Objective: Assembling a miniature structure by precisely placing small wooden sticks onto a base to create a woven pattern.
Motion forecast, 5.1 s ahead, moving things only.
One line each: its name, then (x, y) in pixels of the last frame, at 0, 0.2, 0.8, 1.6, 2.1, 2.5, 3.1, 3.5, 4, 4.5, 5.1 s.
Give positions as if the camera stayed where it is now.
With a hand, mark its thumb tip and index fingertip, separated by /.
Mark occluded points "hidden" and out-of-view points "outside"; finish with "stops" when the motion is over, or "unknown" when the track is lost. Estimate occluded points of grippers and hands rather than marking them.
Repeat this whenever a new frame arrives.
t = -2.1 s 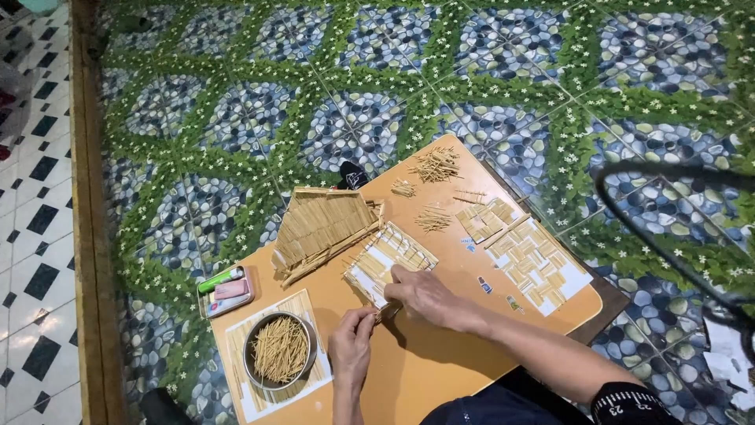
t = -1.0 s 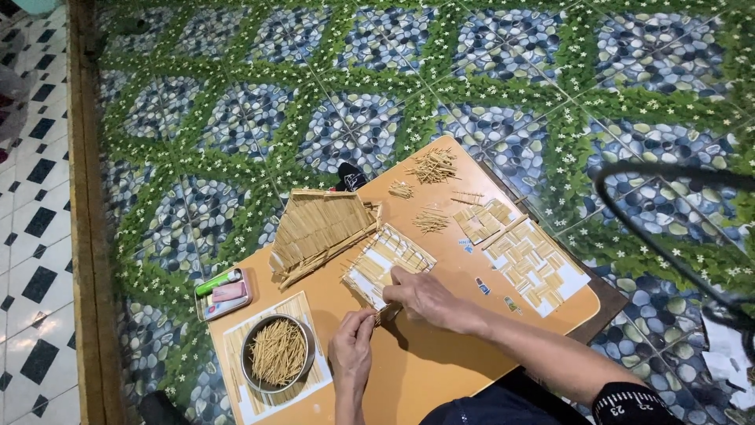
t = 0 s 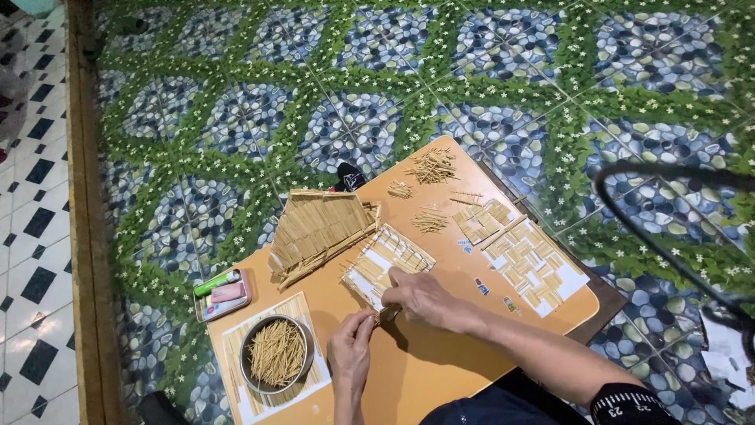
thin wooden stick: hidden hidden hidden hidden hidden (266, 361) (404, 349) (388, 309) stops
left hand: (370, 320)/(375, 314) (371, 320)/(376, 314) (373, 324)/(372, 310) (282, 355)/(275, 351) (265, 342)/(265, 341) (257, 354)/(259, 344) (398, 358)/(402, 355) (383, 339)/(371, 314) (384, 330)/(378, 309) (386, 327)/(381, 310) (384, 320)/(382, 317)
right hand: (407, 306)/(394, 306) (408, 305)/(395, 305) (399, 298)/(395, 298) (390, 327)/(380, 324) (393, 334)/(379, 330) (393, 333)/(379, 330) (411, 346)/(410, 345) (408, 301)/(402, 306) (398, 290)/(396, 296) (398, 287)/(397, 294) (403, 298)/(400, 301)

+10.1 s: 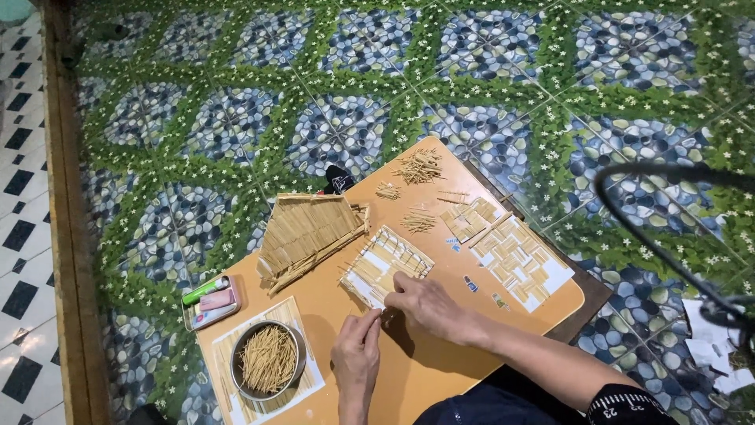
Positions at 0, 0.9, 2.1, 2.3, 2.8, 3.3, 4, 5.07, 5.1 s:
square stick-and-paper base with railing: (386, 270) (385, 271) (386, 260) (386, 260) (378, 270) (374, 281) (369, 298) stops
left hand: (376, 323)/(379, 311) (374, 323)/(374, 316) (388, 318)/(392, 312) (389, 304)/(386, 294) (372, 323)/(355, 307) (364, 326)/(360, 321) (386, 352)/(358, 337) (328, 331)/(315, 312) (328, 330)/(314, 311)
right hand: (402, 304)/(397, 306) (391, 297)/(392, 300) (392, 306)/(394, 309) (401, 270)/(398, 270) (394, 211)/(404, 220) (398, 265)/(399, 263) (401, 278)/(395, 276) (410, 270)/(396, 265) (410, 271)/(397, 266)

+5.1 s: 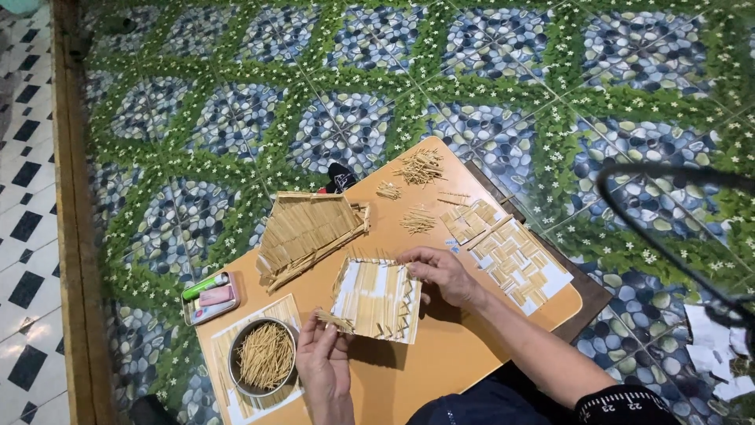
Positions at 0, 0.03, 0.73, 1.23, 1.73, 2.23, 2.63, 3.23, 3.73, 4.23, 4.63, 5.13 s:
square stick-and-paper base with railing: (374, 299) (374, 299) (365, 293) (361, 294) stops
left hand: (329, 328)/(317, 309) (329, 328)/(316, 308) (354, 334)/(314, 321) (355, 339)/(320, 329) (363, 354)/(325, 342) (333, 387)/(330, 377) (254, 370)/(251, 366) (259, 360)/(254, 357) (274, 371)/(260, 358) (267, 366)/(252, 350) (266, 362)/(258, 349) (257, 359)/(249, 358)
right hand: (412, 270)/(399, 265) (412, 271)/(399, 265) (406, 266)/(396, 245) (401, 306)/(395, 304) (397, 302)/(392, 294) (390, 308)/(390, 305) stops

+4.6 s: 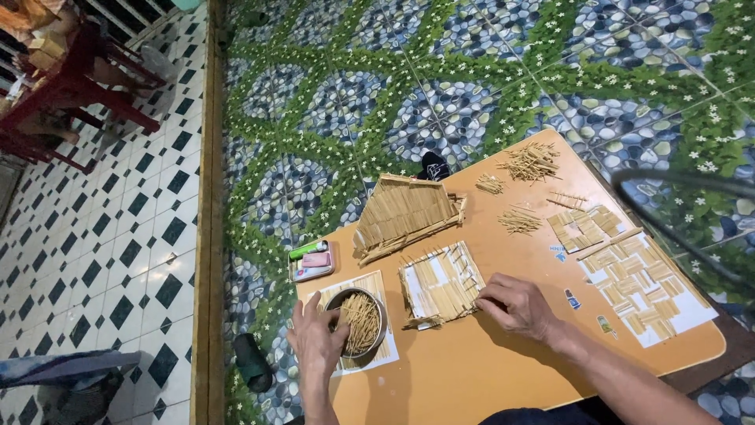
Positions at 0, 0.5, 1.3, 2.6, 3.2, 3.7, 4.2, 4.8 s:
thin wooden stick: hidden hidden hidden hidden hidden (327, 317) (395, 319) (488, 321)
left hand: (348, 329)/(342, 316) (340, 325)/(333, 321) (363, 341)/(347, 325) (359, 334)/(349, 325) (347, 319)/(341, 307) (327, 325)/(329, 322) (451, 354)/(456, 352) (469, 339)/(459, 319)
right hand: (481, 302)/(482, 301) (480, 303)/(480, 300) (479, 301)/(480, 300) (480, 301)/(481, 299) (480, 304)/(481, 303) (488, 303)/(482, 297) (490, 365)/(481, 355) (510, 311)/(510, 312)

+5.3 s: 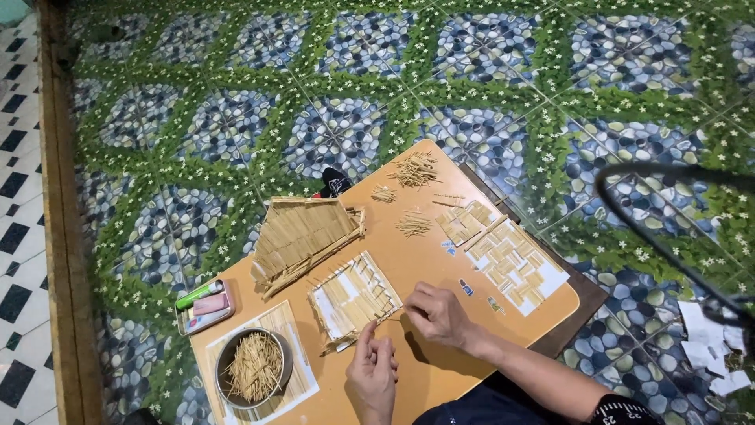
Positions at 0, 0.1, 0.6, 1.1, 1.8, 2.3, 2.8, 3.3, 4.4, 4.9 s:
left hand: (387, 342)/(375, 324) (386, 342)/(373, 322) (373, 329)/(379, 316) (372, 335)/(373, 318) (367, 348)/(364, 339) (366, 343)/(366, 331) (377, 333)/(369, 331) (385, 332)/(366, 322) (377, 353)/(376, 341) (379, 352)/(380, 335)
right hand: (410, 311)/(411, 312) (410, 310)/(410, 310) (408, 298)/(410, 303) (397, 290)/(404, 300) (390, 305)/(402, 308) (386, 317)/(385, 317) (388, 322)/(399, 324) (402, 322)/(398, 323) stops

